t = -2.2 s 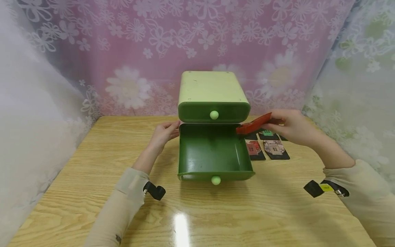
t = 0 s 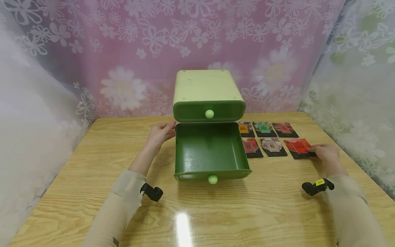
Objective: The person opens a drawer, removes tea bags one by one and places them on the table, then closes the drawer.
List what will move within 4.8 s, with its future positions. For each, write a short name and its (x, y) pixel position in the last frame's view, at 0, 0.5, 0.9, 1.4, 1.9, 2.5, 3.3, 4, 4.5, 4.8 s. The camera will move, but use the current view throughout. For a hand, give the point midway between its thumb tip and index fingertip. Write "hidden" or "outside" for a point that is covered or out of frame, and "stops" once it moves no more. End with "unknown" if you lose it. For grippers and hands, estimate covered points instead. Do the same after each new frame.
right hand: (311, 149) (308, 148) (307, 148) (310, 149) (307, 141) (271, 137) (223, 175) (217, 179) (217, 177) (215, 175)

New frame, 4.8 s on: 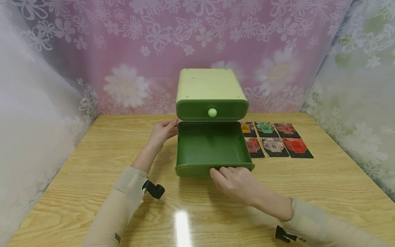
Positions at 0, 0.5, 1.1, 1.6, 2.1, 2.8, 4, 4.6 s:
green drawer with round knob: (214, 151) (214, 147) (214, 145) (213, 142) (213, 141) (212, 139) (210, 137) (211, 135)
right hand: (217, 174) (218, 164) (217, 162) (216, 155) (215, 152) (214, 148) (213, 145) (213, 143)

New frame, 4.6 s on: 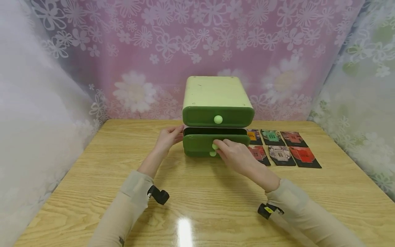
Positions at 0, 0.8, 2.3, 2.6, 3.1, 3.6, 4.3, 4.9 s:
right hand: (219, 148) (218, 141) (216, 155) (214, 155) (215, 154) (216, 156) (216, 161) (216, 165)

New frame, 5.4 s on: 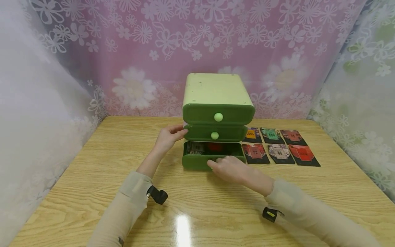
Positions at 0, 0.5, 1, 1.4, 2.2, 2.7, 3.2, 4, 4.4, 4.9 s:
green drawer with round knob: (214, 156) (214, 160) (215, 162) (215, 163) (215, 168) (215, 169) stops
right hand: (217, 168) (219, 174) (218, 178) (219, 181) (220, 189) (219, 191) (220, 193) (221, 194) (218, 197) (228, 161)

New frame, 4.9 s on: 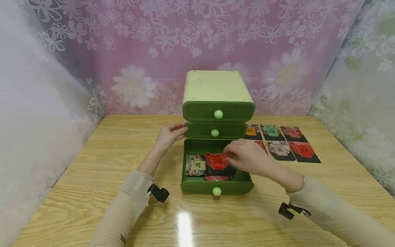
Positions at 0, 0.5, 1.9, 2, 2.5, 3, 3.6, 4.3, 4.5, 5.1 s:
bright red and black tea bag: (218, 164) (216, 164) (220, 160) (221, 159) (233, 151) (265, 153) (267, 172) (263, 174) stops
right hand: (228, 159) (222, 157) (230, 155) (231, 155) (247, 147) (276, 146) (274, 161) (270, 164) (269, 164) (273, 163)

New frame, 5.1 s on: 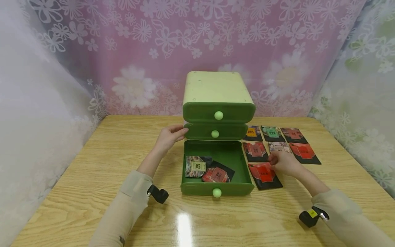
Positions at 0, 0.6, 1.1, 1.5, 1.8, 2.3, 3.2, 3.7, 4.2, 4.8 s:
dark red patterned tea bag: (218, 174) (218, 174) (218, 174) (218, 174) (218, 174) (213, 176) (219, 172) (222, 172) (234, 164) (249, 154)
right hand: (273, 165) (269, 152) (246, 151) (227, 161) (221, 167) (217, 174) (224, 170) (230, 170) unknown

